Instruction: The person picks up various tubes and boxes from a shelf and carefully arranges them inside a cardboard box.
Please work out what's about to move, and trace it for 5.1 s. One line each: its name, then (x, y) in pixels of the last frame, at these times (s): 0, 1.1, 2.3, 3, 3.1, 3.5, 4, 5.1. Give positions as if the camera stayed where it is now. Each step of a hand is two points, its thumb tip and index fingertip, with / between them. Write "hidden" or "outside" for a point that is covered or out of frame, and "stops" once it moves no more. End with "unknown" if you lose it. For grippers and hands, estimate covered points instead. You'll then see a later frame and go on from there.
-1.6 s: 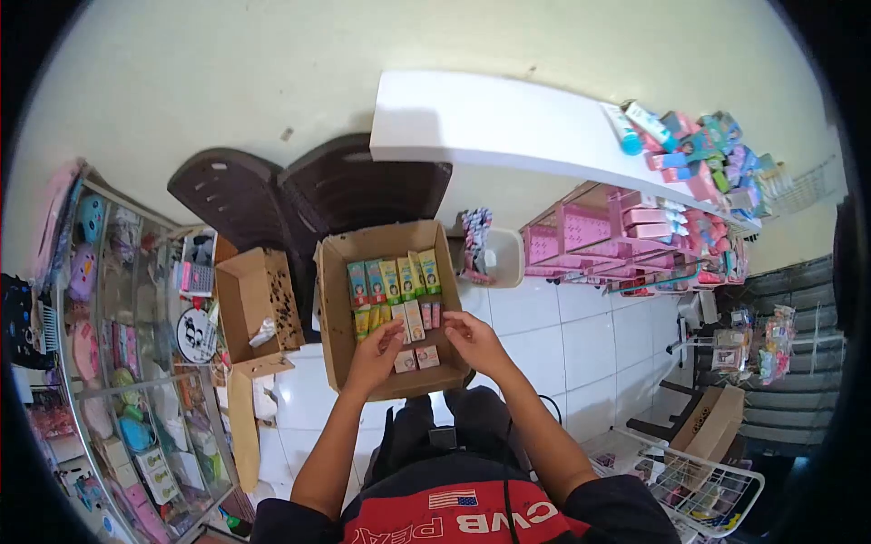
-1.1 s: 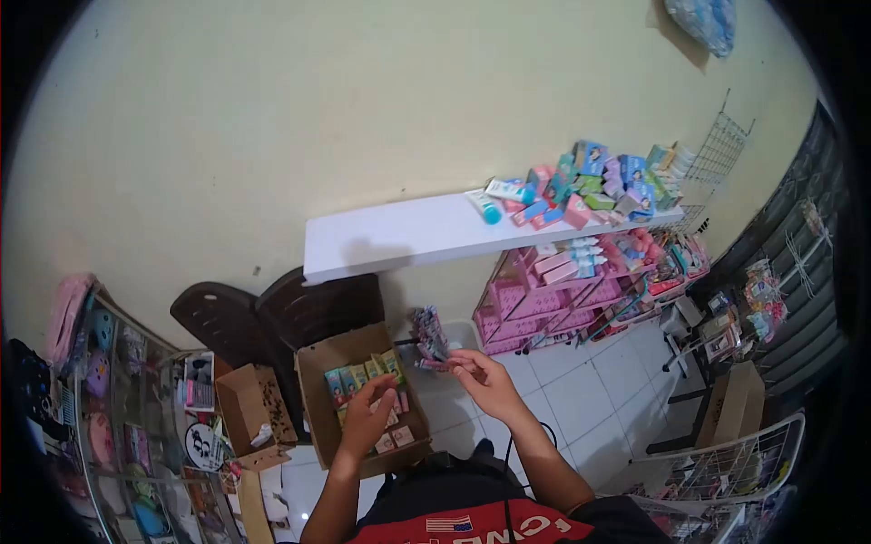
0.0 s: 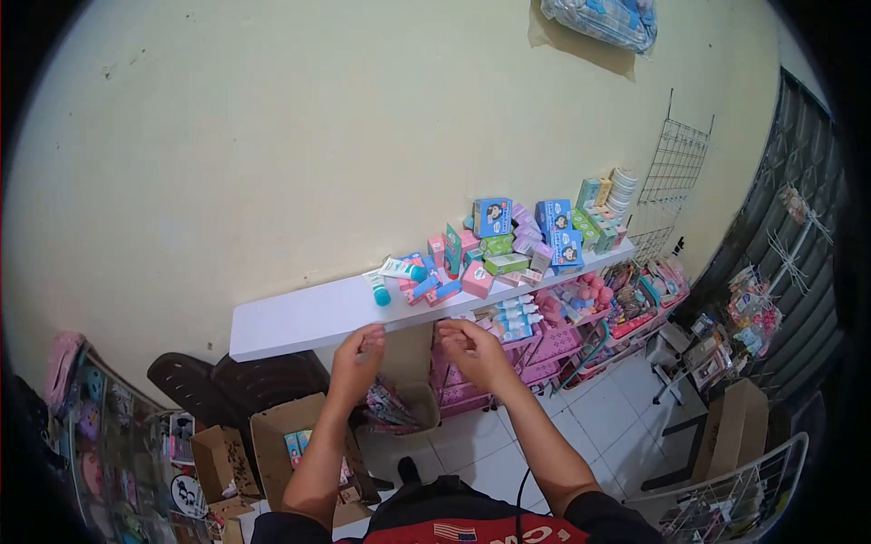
white tube with teal cap: (377, 287) (371, 282) (274, 432) (287, 492) (294, 495) (316, 506) (313, 505) (292, 502)
white tube with teal cap: (403, 269) (394, 268) (298, 393) (275, 464) (281, 470) (294, 481) (302, 484) (291, 499)
left hand: (383, 343)/(380, 329) (380, 295)/(361, 280) (288, 444)/(276, 435) (293, 483)/(298, 484) (299, 488)/(304, 488) (320, 497)/(326, 500) (314, 496)/(316, 505) (285, 502)/(291, 500)
right hand: (445, 342)/(442, 325) (410, 278)/(406, 264) (313, 405)/(302, 379) (286, 474)/(283, 463) (290, 479)/(288, 468) (304, 487)/(302, 478) (313, 489)/(311, 480) (309, 507)/(307, 500)

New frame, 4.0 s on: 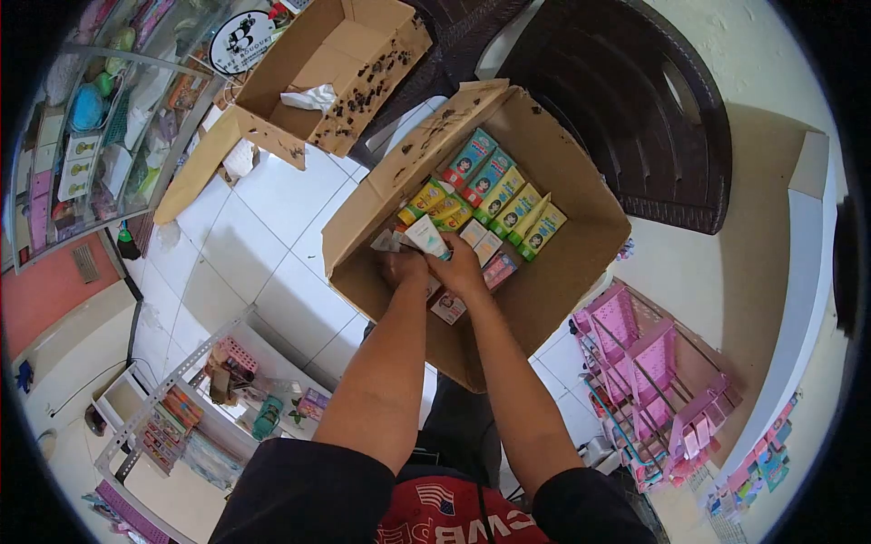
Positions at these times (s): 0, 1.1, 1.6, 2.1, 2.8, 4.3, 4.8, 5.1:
white tube with teal cap: (427, 238) (386, 241) stops
slim pink and blue box: (761, 452) (761, 452) (761, 452) (761, 452) (761, 452) (767, 474) (740, 466) (662, 447)
slim pink and blue box: (748, 460) (748, 460) (748, 460) (748, 460) (748, 460) (756, 478) (732, 477) (670, 451)
left hand: (407, 240)/(391, 243) (386, 293)/(394, 278) (410, 283)/(413, 258) (570, 417)/(588, 379) (706, 527)/(724, 509) (772, 484)/(768, 478) (747, 484)/(744, 464) (686, 465)/(685, 435)
right hand: (427, 256)/(438, 234) (389, 265)/(397, 250) (460, 281)/(462, 267) (614, 447)/(626, 417) (695, 534)/(709, 521) (750, 500)/(761, 496) (724, 517)/(739, 497) (687, 504)/(710, 459)

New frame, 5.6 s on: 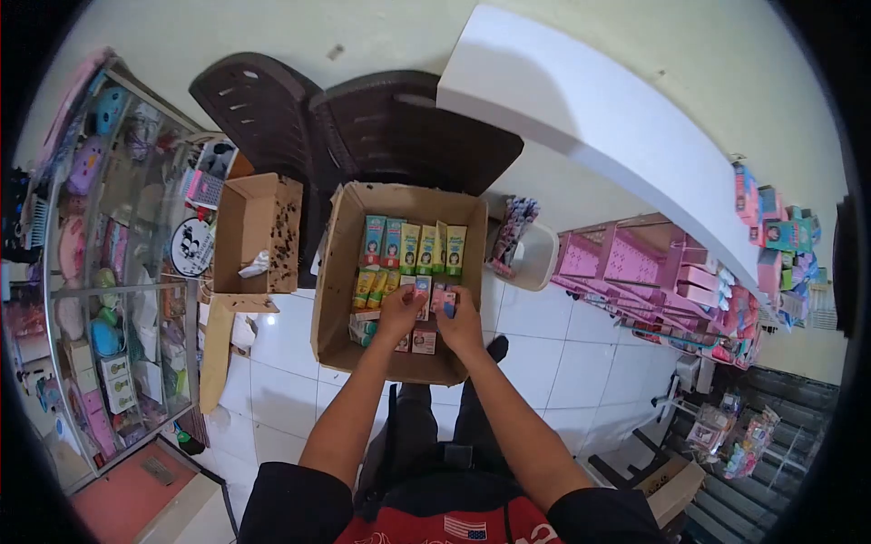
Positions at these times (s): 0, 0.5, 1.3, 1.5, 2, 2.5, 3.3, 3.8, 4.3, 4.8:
slim pink and blue box: (742, 191) (742, 191) (742, 191) (742, 191) (742, 191) (742, 191) (742, 191) (744, 196) (726, 194) (717, 215)
left hand: (423, 293)/(421, 294) (430, 295)/(425, 291) (439, 303)/(433, 295) (435, 309)/(428, 297) (451, 312)/(448, 287) (556, 366)/(565, 329) (764, 269)/(777, 244) (748, 234)/(765, 209) (739, 218)/(745, 191) (740, 216)/(742, 223)
right hand: (436, 307)/(452, 288) (439, 297)/(452, 284) (444, 313)/(452, 297) (445, 322)/(450, 307) (492, 328)/(500, 308) (630, 371)/(642, 341) (774, 285)/(781, 266) (762, 239)/(770, 221) (750, 234)/(756, 225) (743, 224)/(754, 199)

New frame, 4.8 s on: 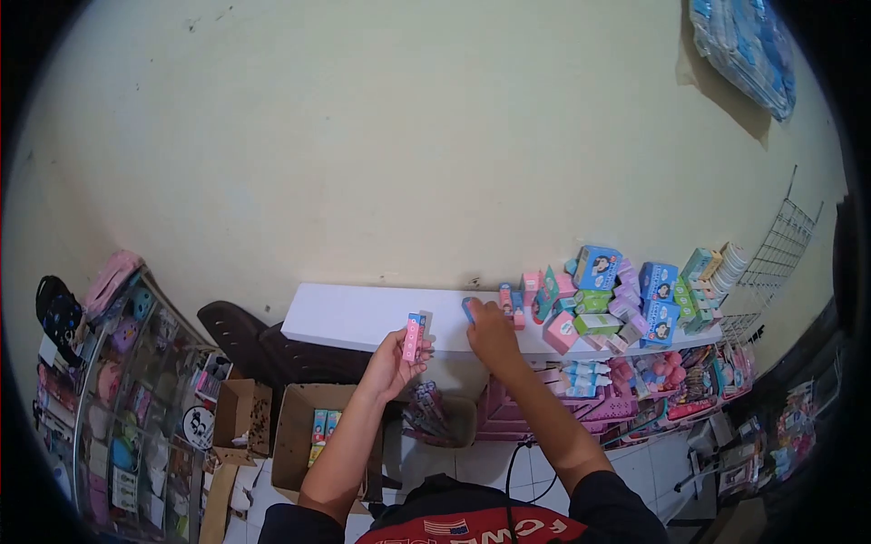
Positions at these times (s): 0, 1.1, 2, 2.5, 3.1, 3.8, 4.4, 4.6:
slim pink and blue box: (412, 337) (345, 456) (362, 475) (351, 463) (330, 438) hidden hidden hidden
slim pink and blue box: (471, 311) (346, 440) (358, 453) (351, 448) (336, 437) hidden hidden hidden
left hand: (404, 331)/(422, 332) (348, 462)/(341, 462) (365, 479)/(363, 475) (353, 465)/(351, 462) (322, 444)/(324, 440) (368, 425)/(372, 415) (489, 338)/(488, 325) (504, 327)/(505, 309)
right hand: (474, 325)/(476, 302) (343, 445)/(346, 432) (362, 455)/(363, 453) (357, 452)/(359, 447) (354, 445)/(358, 437) (427, 433)/(432, 418) (520, 339)/(528, 322) (515, 333)/(522, 316)

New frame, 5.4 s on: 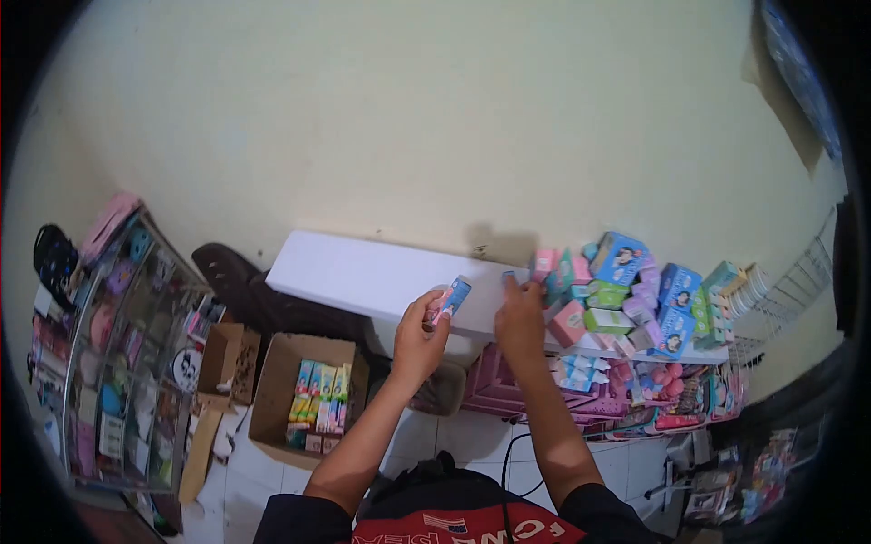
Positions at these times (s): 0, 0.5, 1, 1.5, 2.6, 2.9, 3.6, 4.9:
slim pink and blue box: (448, 301) (328, 342) (289, 377) (319, 400) (333, 412) (328, 407) (302, 397) hidden
slim pink and blue box: (513, 280) (395, 326) (320, 375) (320, 392) (334, 407) (331, 402) (309, 398) hidden
left hand: (445, 317)/(438, 294) (321, 355)/(321, 334) (285, 383)/(288, 370) (319, 405)/(319, 402) (331, 420)/(332, 417) (327, 410)/(328, 410) (291, 413)/(296, 410) (483, 455)/(488, 439)
right hand: (506, 309)/(510, 283) (395, 345)/(399, 312) (316, 386)/(324, 363) (318, 400)/(324, 382) (337, 410)/(342, 405) (332, 404)/(341, 396) (325, 414)/(331, 402) (576, 471)/(581, 447)

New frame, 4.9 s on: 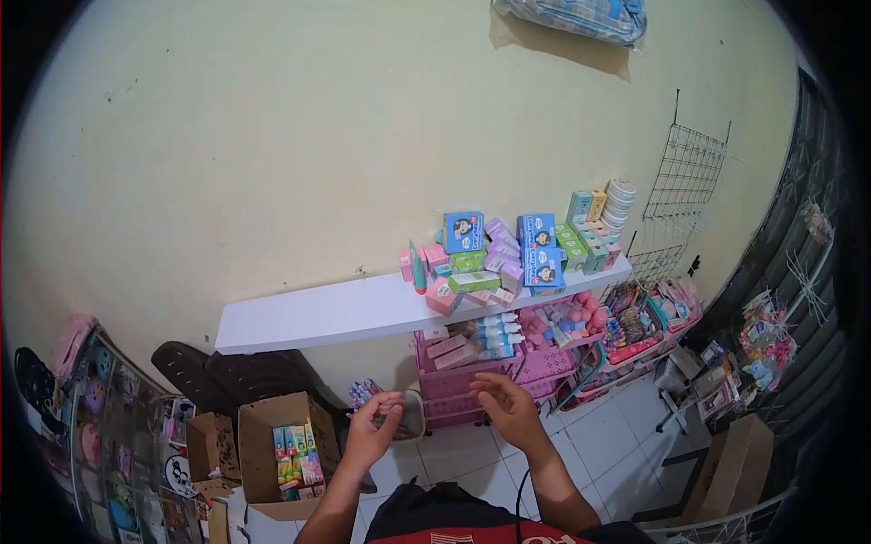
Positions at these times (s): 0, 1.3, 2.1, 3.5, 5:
teal cartoon tube with red cap: (416, 268) (418, 261) (379, 340) (274, 442) (264, 424)
left hand: (399, 410)/(399, 397) (423, 279)/(409, 242) (381, 325)/(375, 318) (279, 453)/(259, 440) (276, 443)/(270, 436)
right hand: (482, 397)/(477, 377) (445, 293)/(446, 277) (393, 363)/(390, 346) (279, 450)/(280, 448) (291, 448)/(292, 447)

